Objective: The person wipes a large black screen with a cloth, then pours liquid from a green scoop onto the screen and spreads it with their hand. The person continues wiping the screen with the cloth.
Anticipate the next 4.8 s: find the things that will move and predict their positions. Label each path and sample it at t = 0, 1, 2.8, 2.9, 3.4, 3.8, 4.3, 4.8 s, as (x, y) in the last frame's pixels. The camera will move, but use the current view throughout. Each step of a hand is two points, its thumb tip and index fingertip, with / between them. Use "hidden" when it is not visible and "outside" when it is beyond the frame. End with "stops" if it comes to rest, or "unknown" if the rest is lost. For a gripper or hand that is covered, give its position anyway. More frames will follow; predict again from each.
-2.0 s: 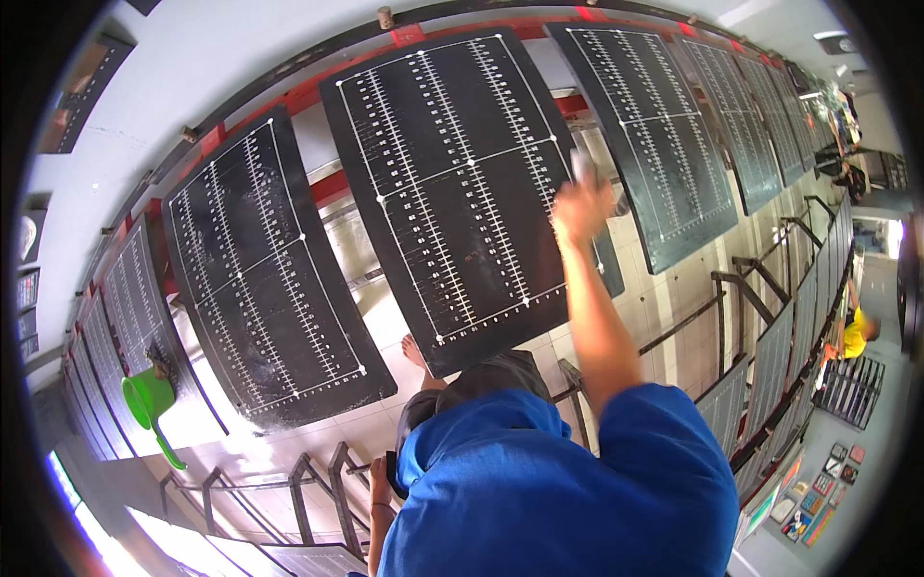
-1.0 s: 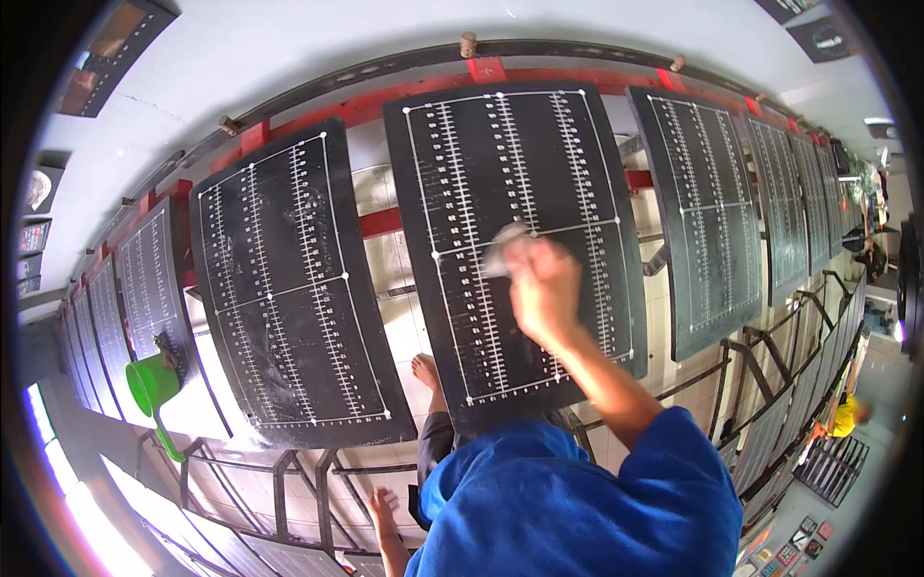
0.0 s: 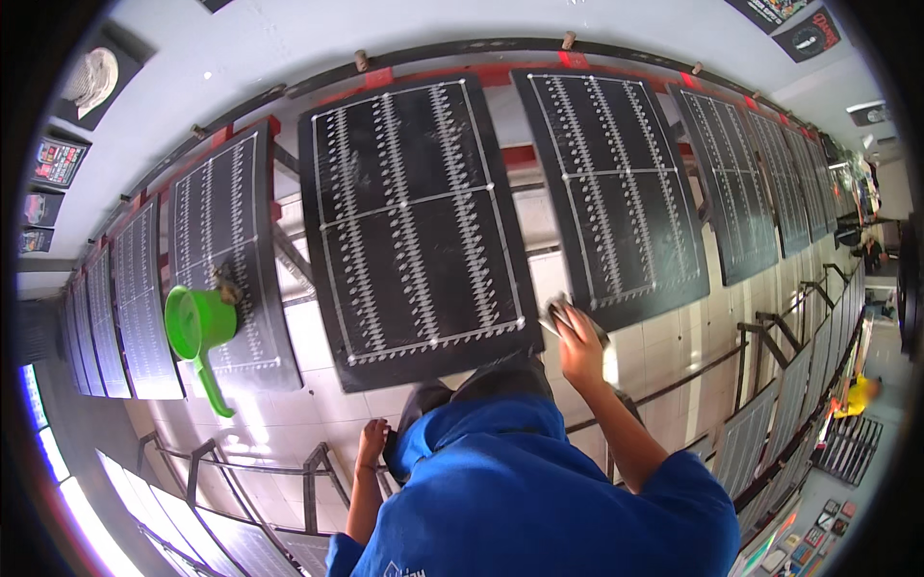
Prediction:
light grey wiping rag: (575, 323) (421, 223) (406, 203) (481, 94) (333, 233) (336, 177) (506, 129) (523, 232)
left hand: (383, 419)/(385, 417) (321, 448)/(328, 449) (350, 458)/(361, 461) (380, 486)/(388, 490) (336, 446)/(348, 448) (360, 449)/(368, 452) (345, 441)/(353, 446) (347, 428)/(357, 431)
right hand: (563, 334)/(559, 322) (395, 239)/(396, 231) (430, 193)/(422, 172) (478, 102)/(484, 90) (337, 260)/(325, 238) (319, 179)/(313, 164) (509, 137)/(516, 124) (523, 243)/(535, 222)

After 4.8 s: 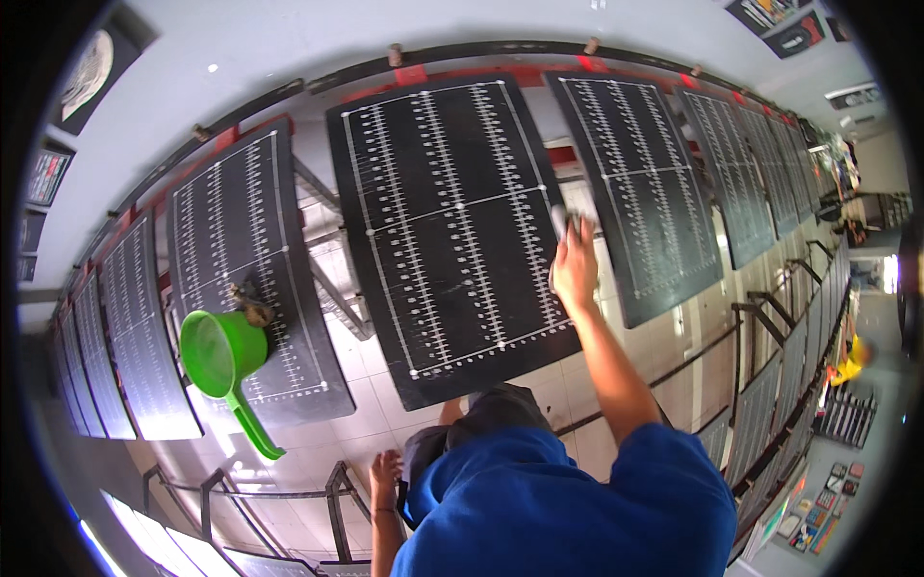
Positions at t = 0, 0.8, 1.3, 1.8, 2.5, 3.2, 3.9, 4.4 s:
light grey wiping rag: (563, 231) (510, 108) (398, 380) (461, 252) (381, 415) (499, 338) (569, 302) (342, 214)
left hand: (385, 451)/(394, 452) (417, 480)/(424, 479) (389, 459)/(399, 458) (382, 481)/(388, 481) (358, 454)/(366, 454) (360, 475)/(367, 475) (361, 484)/(368, 482) (390, 477)/(399, 474)
right hand: (564, 241)/(573, 220) (510, 125)/(510, 102) (407, 392)/(385, 378) (470, 265)/(471, 244) (381, 406)/(372, 394) (504, 347)/(506, 326) (561, 315)/(567, 298) (350, 229)/(334, 214)

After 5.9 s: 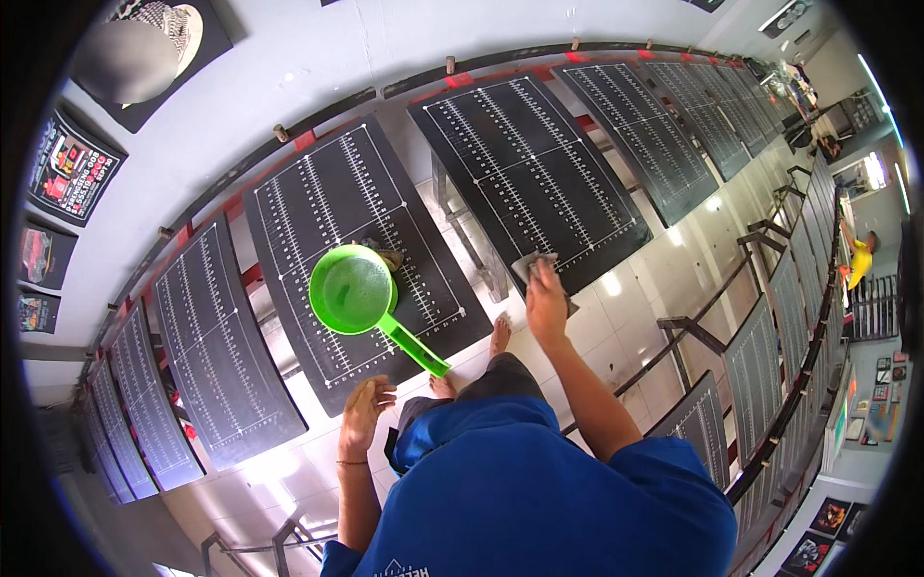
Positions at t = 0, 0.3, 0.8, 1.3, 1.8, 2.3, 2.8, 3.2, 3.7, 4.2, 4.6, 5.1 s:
light grey wiping rag: (539, 274) (524, 340) (308, 462) (231, 432) hidden hidden hidden hidden hidden hidden hidden hidden
left hand: (369, 383)/(386, 379) (380, 381)/(394, 377) (336, 446)/(347, 439) (385, 430)/(390, 421) (566, 310)/(563, 320) (695, 259)/(684, 261) (770, 224)/(764, 224) (720, 192)/(716, 195) (778, 169)/(773, 170) (785, 152)/(781, 153) (808, 140)/(808, 143) unknown
right hand: (533, 285)/(535, 272) (525, 340)/(522, 332) (340, 451)/(334, 448) (340, 461)/(319, 452) (634, 350)/(630, 343) (728, 284)/(723, 278) (772, 276)/(767, 277) (789, 218)/(784, 218) (793, 197)/(789, 200) (804, 169)/(802, 171) (810, 164)/(807, 166) (814, 152)/(813, 154)

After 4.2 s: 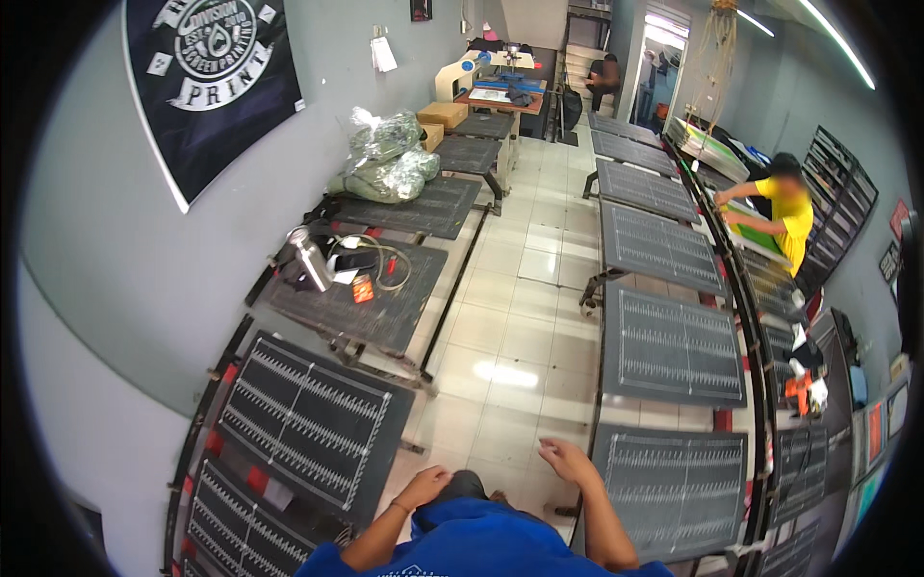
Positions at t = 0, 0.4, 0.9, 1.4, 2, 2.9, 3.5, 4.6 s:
dark grey wiping cloth: hidden hidden hidden hidden hidden (517, 96) (513, 78) (509, 94)
left hand: (449, 475)/(448, 476) (524, 261)/(532, 267) unknown
right hand: (542, 452)/(544, 442) (579, 308)/(577, 309) (580, 194)/(580, 198) (563, 141)/(562, 145) (521, 94)/(522, 94) (529, 96)/(528, 95) (520, 80)/(516, 78) (509, 98)/(504, 99)

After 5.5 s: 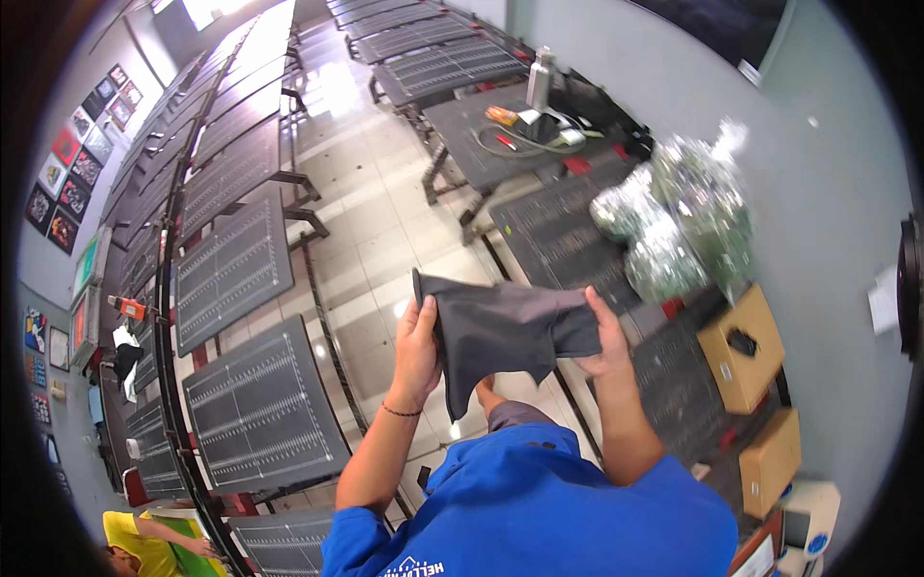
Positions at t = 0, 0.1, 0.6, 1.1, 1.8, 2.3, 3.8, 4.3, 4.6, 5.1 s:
dark grey wiping cloth: (498, 332) (461, 285) (338, 150) (403, 100) (440, 90) (380, 185) (437, 38) (458, 34) (538, 81) (457, 29)
left hand: (429, 302)/(445, 296) (401, 271)/(415, 265) (317, 153)/(334, 147) (369, 80)/(380, 83) (321, 134)/(321, 140) (338, 93)/(338, 98) (331, 94)/(328, 101) (321, 91)/(321, 99) (298, 109)/(295, 116) (332, 77)/(332, 83)
right hand: (590, 289)/(566, 295) (550, 245)/(532, 251) (472, 93)/(463, 96) (412, 89)/(420, 82) (426, 98)/(438, 91) (377, 181)/(383, 190) (445, 43)/(445, 47) (451, 38)/(451, 40) (528, 82)/(533, 87) (449, 30)/(451, 34)

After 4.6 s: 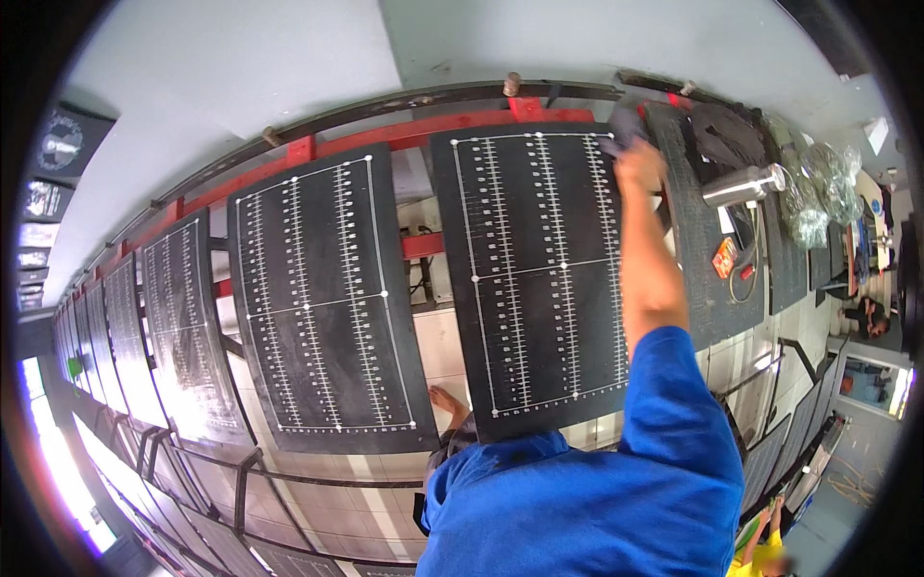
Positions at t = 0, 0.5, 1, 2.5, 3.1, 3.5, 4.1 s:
dark grey wiping cloth: (625, 133) (294, 187) (470, 157) (294, 349) (448, 402) (513, 458) (301, 421)
left hand: (417, 523)/(424, 523) (337, 473)/(344, 468) (317, 507)/(327, 509) (279, 451)/(290, 451) (278, 451)/(286, 453) (275, 447)/(282, 449) (271, 444)/(277, 445)
right hand: (622, 149)/(632, 149) (292, 207)/(300, 206) (454, 167)/(465, 165) (307, 364)/(313, 356) (428, 420)/(441, 402) (504, 473)/(517, 457) (325, 437)/(318, 422)

